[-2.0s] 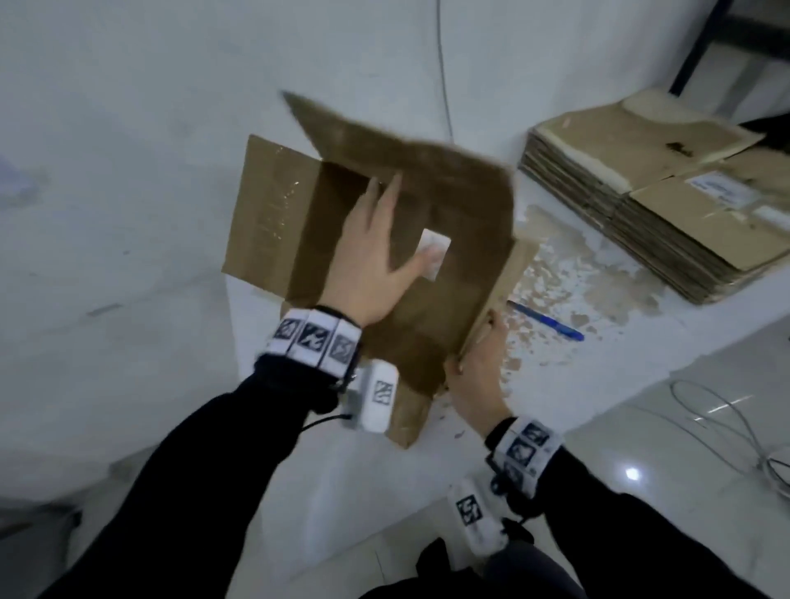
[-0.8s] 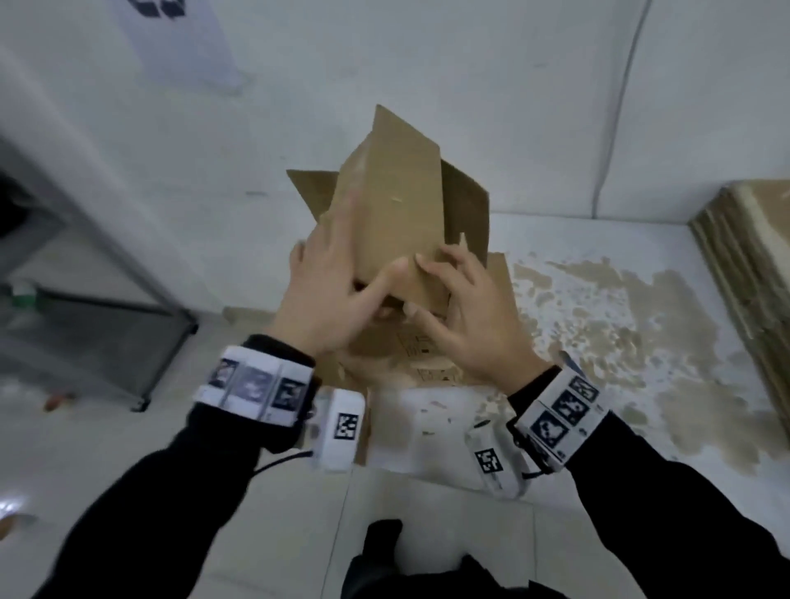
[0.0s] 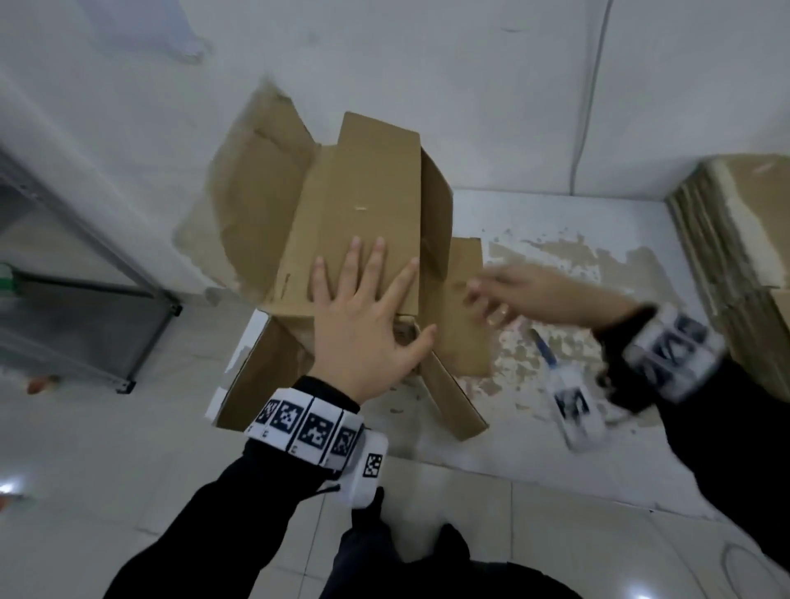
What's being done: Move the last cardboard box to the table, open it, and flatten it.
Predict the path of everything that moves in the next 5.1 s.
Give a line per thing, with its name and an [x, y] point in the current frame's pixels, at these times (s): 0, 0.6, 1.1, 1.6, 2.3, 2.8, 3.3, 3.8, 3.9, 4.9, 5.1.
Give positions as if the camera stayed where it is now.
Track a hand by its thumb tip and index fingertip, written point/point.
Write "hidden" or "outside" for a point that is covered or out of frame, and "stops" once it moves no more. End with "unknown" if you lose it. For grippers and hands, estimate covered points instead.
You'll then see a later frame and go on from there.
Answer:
brown PICO cardboard box: [358, 259] [371, 258] [405, 258] [398, 287] [400, 289] [398, 286] [374, 331] [539, 294] [625, 292] outside outside
left hand: [435, 324]/[413, 264] [427, 307]/[412, 257] [442, 293]/[444, 240] [410, 341]/[419, 304] [402, 251]/[404, 231] [349, 270]/[341, 247] [294, 295]/[290, 302] [427, 236]/[417, 227] [495, 227]/[483, 217] outside/[774, 269] outside/[764, 257]
right hand: [465, 283]/[450, 289] [491, 189]/[504, 180] [482, 319]/[490, 305] [408, 330]/[423, 307] [406, 253]/[418, 233] [483, 286]/[501, 272] [478, 308]/[493, 295] [708, 277]/[726, 264] outside outside outside

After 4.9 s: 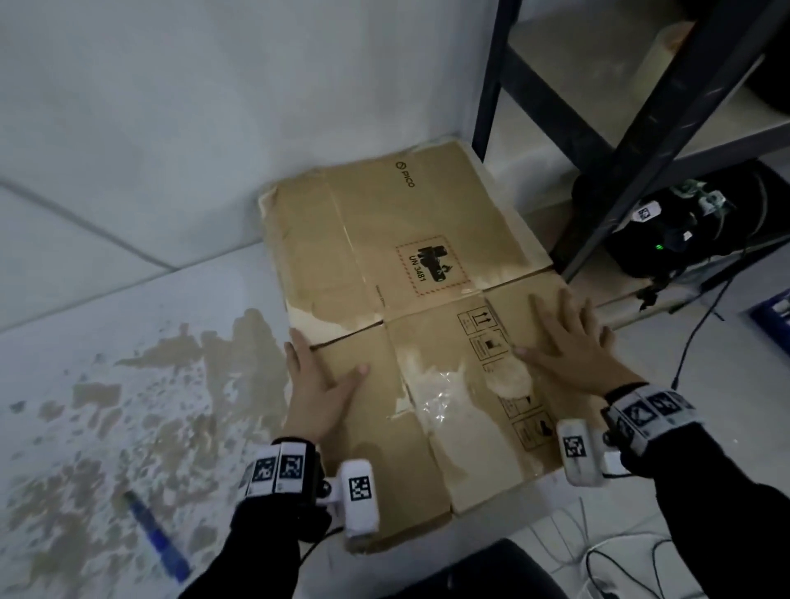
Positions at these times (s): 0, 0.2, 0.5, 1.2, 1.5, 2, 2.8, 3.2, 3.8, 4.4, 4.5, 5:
brown PICO cardboard box: [430, 311] [430, 300] [431, 299] [425, 309] [423, 312] [417, 312] [414, 327] [445, 412] outside outside outside outside
stack of flattened cardboard boxes: hidden hidden hidden [405, 318] [409, 323] [417, 331] [413, 342] [420, 394] [179, 455] outside outside outside
left hand: [368, 364]/[296, 328] [365, 348]/[287, 318] [357, 403]/[345, 423] [313, 399]/[328, 409] [285, 350]/[319, 375] [266, 333]/[321, 368] [296, 325]/[321, 349] [296, 436]/[312, 442] outside unknown
right hand: [512, 348]/[535, 294] [509, 332]/[528, 280] [550, 337]/[562, 324] [549, 313]/[541, 338] [532, 281]/[533, 315] [542, 279]/[534, 291] [511, 272]/[502, 300] [559, 335]/[544, 358] [233, 359]/[267, 368] outside outside outside

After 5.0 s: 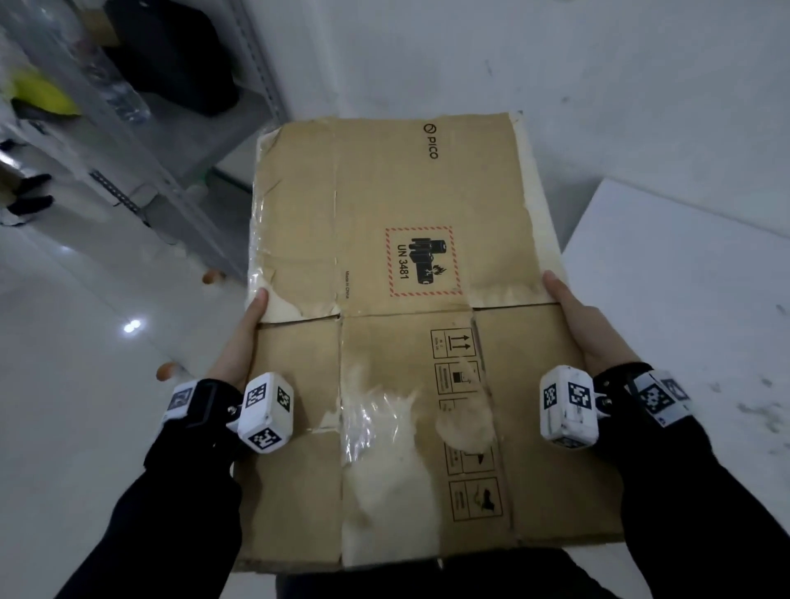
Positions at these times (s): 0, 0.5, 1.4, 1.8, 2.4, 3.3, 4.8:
brown PICO cardboard box: [407, 315] [300, 269] [361, 352] [372, 352] [368, 344] [366, 330] [373, 330]
stack of flattened cardboard boxes: [407, 327] [319, 292] [369, 360] [380, 359] [376, 349] [380, 331] [382, 332]
left hand: [280, 293]/[302, 320] [221, 218]/[244, 245] [331, 320]/[332, 329] [343, 322]/[342, 328] [313, 349]/[315, 354] [337, 352]/[336, 328] [325, 336]/[321, 322]
right hand: [543, 271]/[539, 310] [384, 261]/[409, 304] [394, 368]/[394, 382] [402, 365]/[413, 381] [390, 407]/[386, 416] [376, 373]/[397, 371] [376, 383]/[412, 387]

